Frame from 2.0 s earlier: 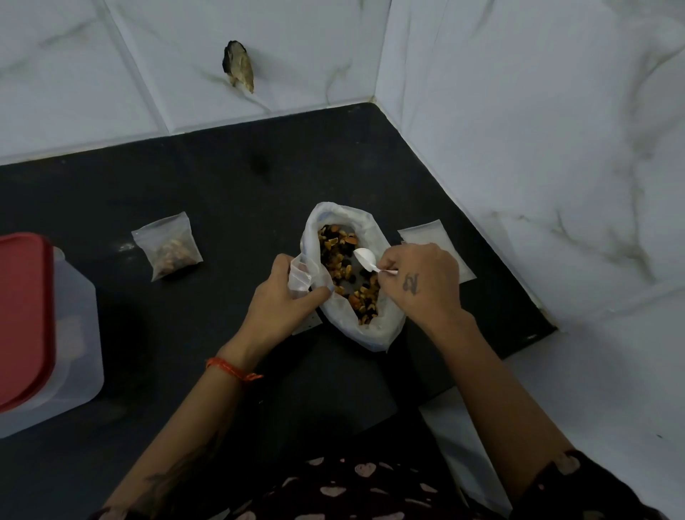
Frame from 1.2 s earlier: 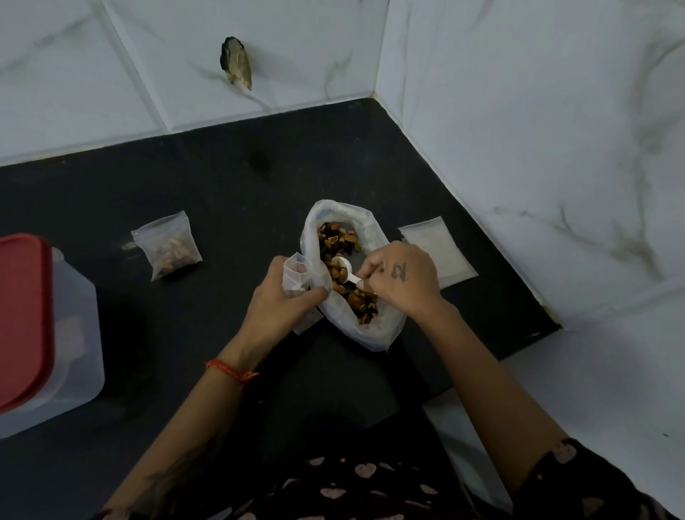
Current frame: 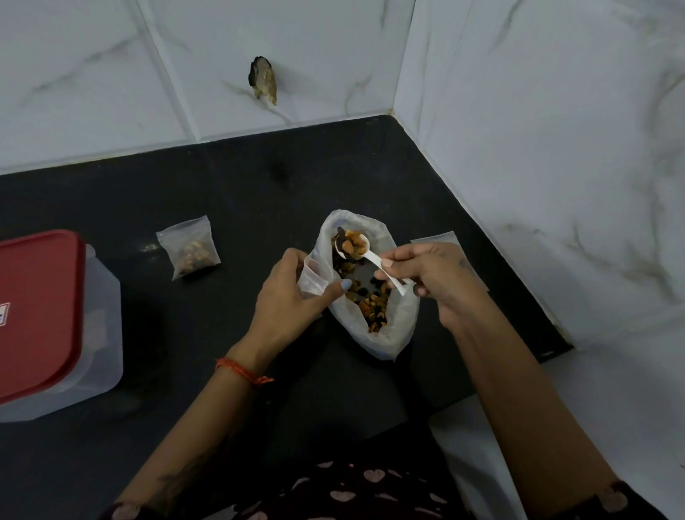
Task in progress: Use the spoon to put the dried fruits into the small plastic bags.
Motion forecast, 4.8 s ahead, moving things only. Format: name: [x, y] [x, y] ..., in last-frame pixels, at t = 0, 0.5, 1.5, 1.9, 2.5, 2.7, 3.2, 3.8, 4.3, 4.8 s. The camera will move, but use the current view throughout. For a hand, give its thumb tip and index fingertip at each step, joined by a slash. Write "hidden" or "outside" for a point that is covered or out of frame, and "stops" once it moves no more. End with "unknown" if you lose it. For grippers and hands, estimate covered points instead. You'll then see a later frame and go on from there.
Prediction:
white plastic measuring spoon: [372, 257] [350, 278] [354, 257] [383, 265] [373, 264] [376, 269] [361, 260] [358, 267] stops
small clear zip bag: [312, 283] [316, 282] [316, 276] [310, 285] [317, 298] [316, 297] [317, 300] [317, 296] [317, 293] [317, 290]
left hand: [349, 281]/[320, 264] [348, 281]/[324, 264] [346, 282]/[331, 249] [344, 294]/[326, 263] [350, 311]/[323, 266] [343, 310]/[323, 268] [342, 315]/[325, 272] [339, 310]/[326, 268] [340, 307]/[328, 264] [339, 299]/[327, 263]
right hand: [380, 266]/[376, 258] [351, 281]/[345, 275] [352, 272]/[358, 260] [384, 273]/[386, 265] [378, 265]/[374, 260] [375, 268]/[374, 260] [359, 261]/[358, 261] [360, 262]/[357, 267] [361, 264]/[356, 263] [355, 269]/[352, 269]

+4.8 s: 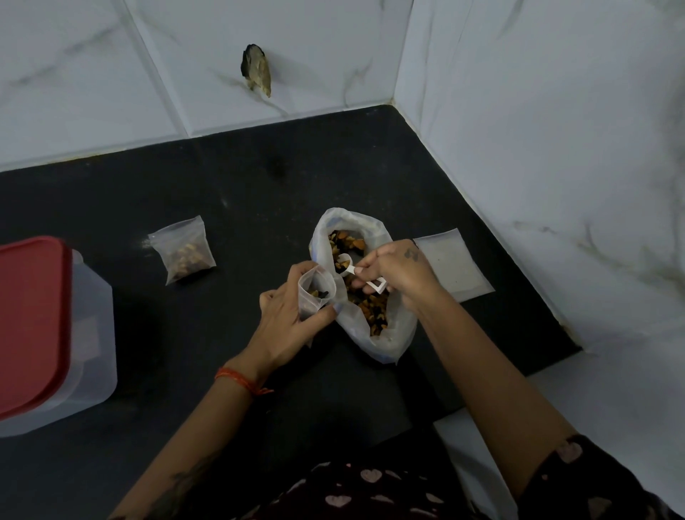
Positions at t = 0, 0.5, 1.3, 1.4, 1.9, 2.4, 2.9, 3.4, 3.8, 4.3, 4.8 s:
white plastic measuring spoon: [356, 272] [355, 272] [365, 263] [368, 262] [356, 267] [331, 276] [355, 255] [369, 287] hidden hidden hidden
small clear zip bag: [316, 296] [316, 297] [317, 296] [316, 296] [309, 283] [309, 294] [306, 286] [308, 290] [302, 287] [296, 281] [293, 281]
left hand: [339, 306]/[327, 266] [340, 305]/[332, 269] [342, 308]/[330, 270] [340, 309]/[327, 270] [339, 287]/[322, 245] [338, 295]/[318, 249] [339, 295]/[318, 247] [339, 303]/[317, 253] [337, 299]/[309, 248] [293, 276]/[293, 255] [283, 260]/[293, 256]
right hand: [356, 271]/[353, 271] [354, 270]/[350, 271] [371, 265]/[364, 262] [374, 265]/[370, 261] [359, 268]/[356, 261] [350, 276]/[347, 273] [357, 273]/[358, 257] [368, 289]/[373, 286] [292, 304]/[305, 287] [332, 257]/[318, 256] [301, 254]/[301, 256]

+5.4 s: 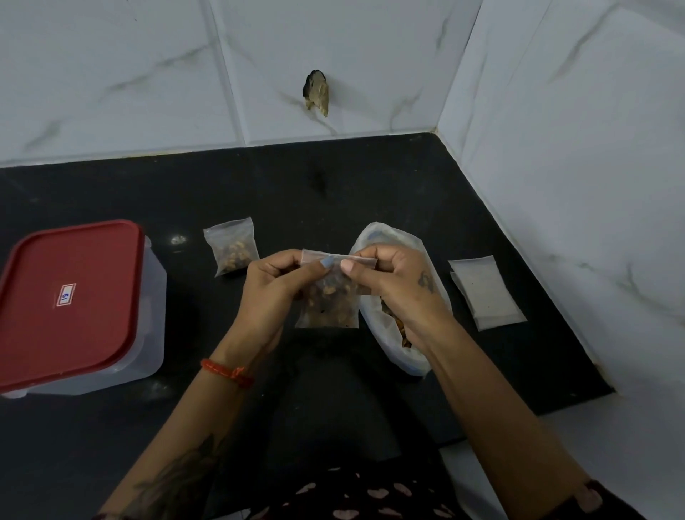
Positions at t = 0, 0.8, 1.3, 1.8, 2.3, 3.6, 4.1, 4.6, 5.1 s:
small clear zip bag: [332, 291] [296, 297] [252, 270] [243, 265] [248, 253] [236, 265] stops
small clear zip bag: [487, 292] [487, 292] [487, 292] [487, 292] [487, 292] [489, 285] [488, 278] [466, 246] [394, 249]
left hand: [327, 264]/[333, 262] [268, 262]/[285, 264] [221, 250]/[219, 238] [216, 249]/[206, 234] [239, 241]/[224, 219] [493, 292]/[467, 260] [502, 285]/[471, 263] [467, 257]/[444, 227] [427, 246]/[389, 226]
right hand: [343, 263]/[341, 268] [305, 260]/[302, 265] [261, 234]/[264, 237] [253, 228]/[251, 233] [259, 221]/[265, 217] [495, 303]/[512, 290] [494, 293]/[507, 285] [475, 256]/[492, 252] [394, 278]/[406, 265]

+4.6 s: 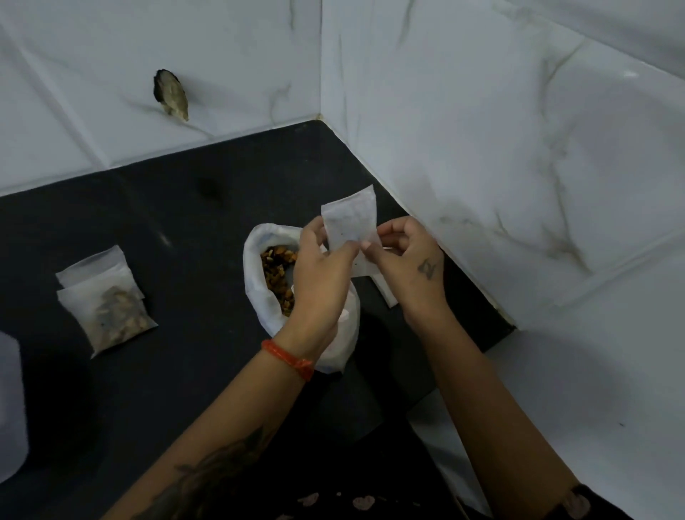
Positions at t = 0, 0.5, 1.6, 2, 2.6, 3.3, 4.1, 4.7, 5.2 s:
small clear zip bag: [351, 229] [268, 253] [221, 291] [211, 282] [203, 270] [217, 277] [217, 302] [225, 320] [255, 316]
left hand: [352, 241]/[327, 215] [298, 240]/[267, 227] [246, 310]/[225, 244] [236, 297]/[216, 234] [214, 263]/[214, 243] [213, 278]/[206, 274] [255, 316]/[235, 260] [260, 334]/[233, 280] [288, 312]/[240, 285]
right hand: [360, 238]/[374, 230] [273, 282]/[281, 266] [250, 275]/[248, 262] [239, 272]/[242, 252] [229, 259]/[229, 245] [219, 272]/[221, 271] [230, 291]/[223, 273] [293, 273]/[288, 258] [323, 307]/[323, 291]

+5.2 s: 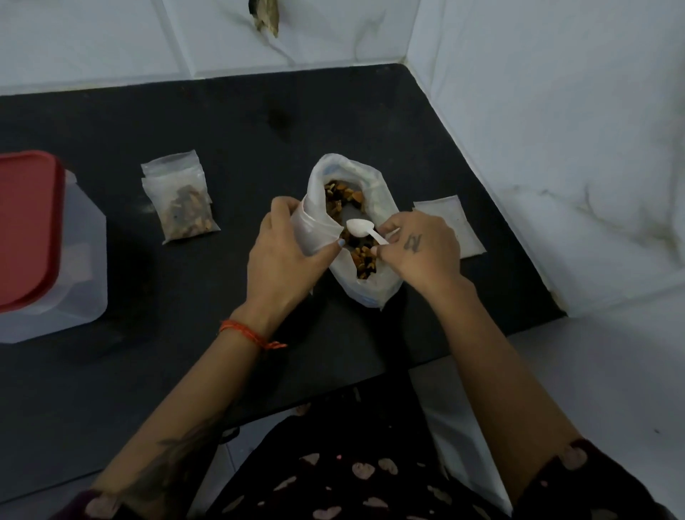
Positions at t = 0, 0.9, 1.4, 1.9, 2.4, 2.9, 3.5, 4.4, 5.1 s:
white plastic measuring spoon: [372, 233] [368, 236] [375, 238] [362, 243] [360, 238] [370, 229] [376, 206] [339, 229] [354, 200]
small clear zip bag: [314, 234] [313, 249] [313, 249] [315, 248] [318, 249] [315, 244] [313, 225] [306, 228] [308, 231]
left hand: [343, 238]/[303, 203] [330, 266]/[306, 225] [331, 265]/[308, 224] [332, 262]/[311, 224] [335, 263]/[316, 223] [338, 253]/[318, 215] [347, 239]/[320, 198] [339, 242]/[323, 195] [332, 241]/[312, 203]
right hand: [374, 244]/[377, 230] [383, 231]/[375, 229] [376, 238]/[378, 229] [362, 239]/[362, 250] [355, 244]/[356, 238] [370, 238]/[370, 232] [378, 221]/[379, 211] [349, 229]/[347, 219] [362, 198]/[358, 193]

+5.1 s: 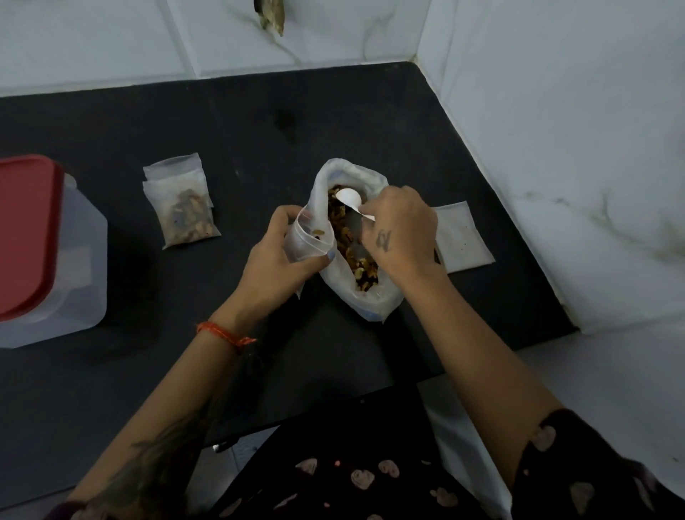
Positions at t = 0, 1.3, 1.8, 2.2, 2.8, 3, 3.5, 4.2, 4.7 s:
white plastic measuring spoon: [358, 208] [378, 230] [377, 238] [357, 245] [359, 236] [361, 236] [375, 232] [335, 238] [332, 231]
right hand: [366, 206]/[362, 200] [381, 235]/[382, 225] [379, 242]/[381, 229] [359, 248]/[355, 248] [360, 250]/[359, 237] [361, 248]/[361, 235] [379, 248]/[376, 238] [348, 237]/[341, 235] [345, 234]/[341, 226]

